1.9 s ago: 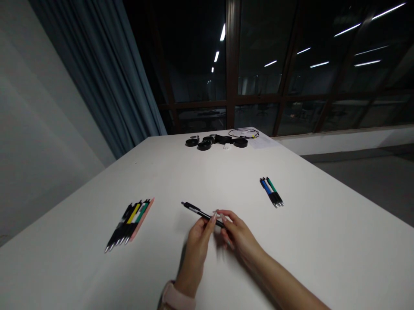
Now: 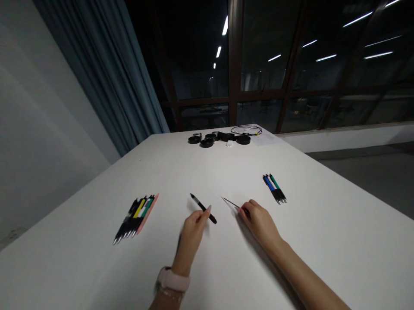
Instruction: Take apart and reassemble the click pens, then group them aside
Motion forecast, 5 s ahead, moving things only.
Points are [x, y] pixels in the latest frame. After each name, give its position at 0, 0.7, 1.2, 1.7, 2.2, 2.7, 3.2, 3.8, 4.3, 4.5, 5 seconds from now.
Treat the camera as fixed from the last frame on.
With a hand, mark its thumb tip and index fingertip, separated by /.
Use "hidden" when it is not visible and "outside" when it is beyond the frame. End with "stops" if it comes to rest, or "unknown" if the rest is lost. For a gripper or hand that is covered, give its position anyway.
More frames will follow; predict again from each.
black click pen barrel: [203, 208] [220, 206] [221, 206] [220, 206] [220, 206] [220, 206] [220, 206] [220, 206] [219, 206] [214, 207] [204, 201]
thin ink refill: [232, 204] [229, 207] [230, 206] [230, 206] [230, 206] [230, 206] [230, 206] [230, 206] [229, 205] [229, 204] [224, 202]
left hand: [210, 207]/[206, 222] [224, 206]/[219, 215] [223, 207]/[217, 217] [204, 216]/[203, 231] [200, 213]/[196, 228] [200, 213]/[195, 228] [201, 215]/[199, 229] [215, 214]/[214, 223] [219, 216]/[216, 221] [219, 214]/[214, 222] [208, 202]/[206, 216]
right hand: [241, 208]/[240, 215] [236, 211]/[235, 216] [240, 209]/[239, 209] [243, 204]/[243, 203] [259, 192]/[258, 192] [247, 201]/[244, 194] [242, 205]/[236, 193] [236, 207]/[230, 197] [239, 208]/[230, 196] [236, 206]/[230, 196] [231, 211]/[223, 202]

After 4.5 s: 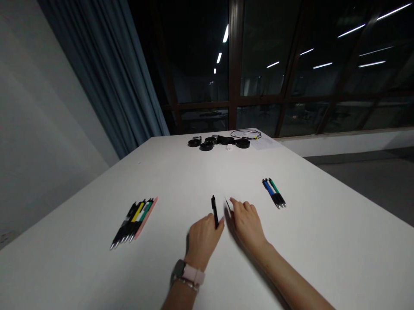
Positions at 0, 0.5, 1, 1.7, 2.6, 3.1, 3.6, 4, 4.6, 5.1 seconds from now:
black click pen barrel: [215, 211] [205, 205] [193, 203] [193, 203] [190, 203] [178, 206] [178, 205] [179, 206] [200, 206] [206, 211]
thin ink refill: [229, 208] [224, 206] [227, 204] [227, 212] [218, 209] [211, 222] [221, 219] [212, 218] [219, 218] [227, 219]
left hand: [219, 219]/[215, 226] [208, 206]/[207, 221] [199, 201]/[198, 211] [199, 201]/[198, 211] [196, 202]/[200, 210] [187, 201]/[190, 210] [189, 201]/[189, 214] [189, 201]/[188, 215] [209, 206]/[212, 215] [218, 212]/[217, 225]
right hand: [236, 211]/[230, 200] [231, 216]/[223, 206] [231, 212]/[225, 203] [212, 237]/[206, 223] [225, 222]/[215, 211] [222, 226]/[216, 217] [230, 224]/[228, 231] [224, 226]/[218, 226] [223, 218]/[221, 216] [231, 208]/[228, 211]

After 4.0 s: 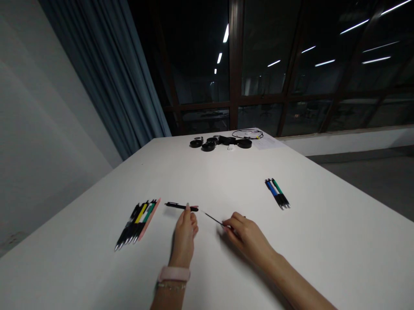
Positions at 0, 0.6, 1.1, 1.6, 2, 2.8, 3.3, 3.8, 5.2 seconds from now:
black click pen barrel: [182, 207] [203, 207] [209, 213] [202, 212] [202, 212] [203, 213] [205, 212] [204, 217] [205, 218]
thin ink refill: [215, 220] [222, 220] [230, 220] [226, 217] [225, 217] hidden hidden hidden hidden
small silver pen tip: [245, 216] hidden hidden hidden hidden [231, 219] [228, 219] stops
left hand: [191, 202]/[191, 216] [212, 207]/[215, 216] [221, 213]/[220, 226] [217, 209]/[218, 219] [216, 209]/[218, 220] [218, 211]/[218, 222] [221, 212]/[225, 219] [212, 208]/[222, 219] [214, 210]/[218, 205]
right hand: [227, 228]/[221, 227] [226, 220]/[224, 217] [234, 209]/[231, 212] [237, 212]/[243, 207] [245, 214]/[240, 210] [226, 222]/[225, 219] [226, 219]/[227, 223] [227, 220]/[228, 222] [225, 222]/[223, 224]

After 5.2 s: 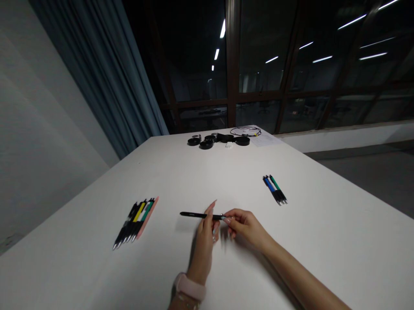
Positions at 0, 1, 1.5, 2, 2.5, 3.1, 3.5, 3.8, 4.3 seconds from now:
left hand: [212, 208]/[216, 202] [214, 209]/[222, 212] [210, 208]/[216, 212] [205, 207]/[211, 210] unknown
right hand: [223, 219]/[221, 221] [225, 218]/[223, 221] [226, 219]/[227, 216] [230, 212]/[228, 208] [228, 214]/[229, 212] [229, 212]/[231, 212] [227, 212]/[233, 226] [233, 206]/[233, 229] [227, 212]/[232, 222]

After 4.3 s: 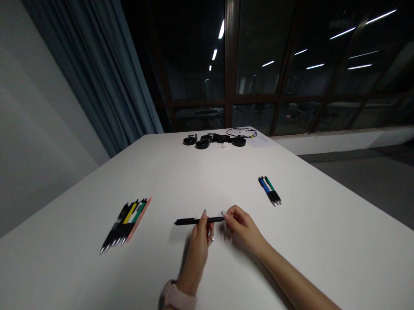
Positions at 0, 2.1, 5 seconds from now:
left hand: [206, 210]/[211, 226] [208, 211]/[213, 231] [204, 208]/[185, 199]
right hand: [224, 213]/[228, 224] [225, 211]/[229, 236] [220, 224]/[223, 236]

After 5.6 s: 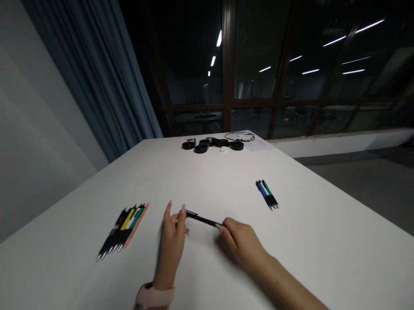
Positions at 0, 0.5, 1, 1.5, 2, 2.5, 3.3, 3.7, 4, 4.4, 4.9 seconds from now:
black click pen barrel: [201, 219] [279, 188] [275, 193] stops
pink click pen: [137, 225] [137, 225] [133, 226] [134, 226] [141, 224] [191, 220] [223, 220] [215, 214] [209, 221] [202, 219] [203, 227]
left hand: [184, 208]/[174, 202] [145, 221]/[142, 220] [132, 229]/[130, 226] [136, 228]/[132, 228] [141, 226]/[134, 229] [190, 224]/[187, 233] [197, 223]/[197, 235] [208, 220]/[211, 226] [213, 218]/[215, 215] [209, 217]/[211, 218] [211, 216]/[211, 232]
right hand: [220, 226]/[222, 236] [287, 194]/[285, 195] [281, 200]/[281, 200] [281, 200]/[281, 200] [282, 199]/[281, 200] [278, 196]/[278, 193] [214, 235]/[223, 237] [221, 222]/[222, 236] [221, 214]/[223, 239] [224, 211]/[227, 231] [226, 212]/[230, 229]

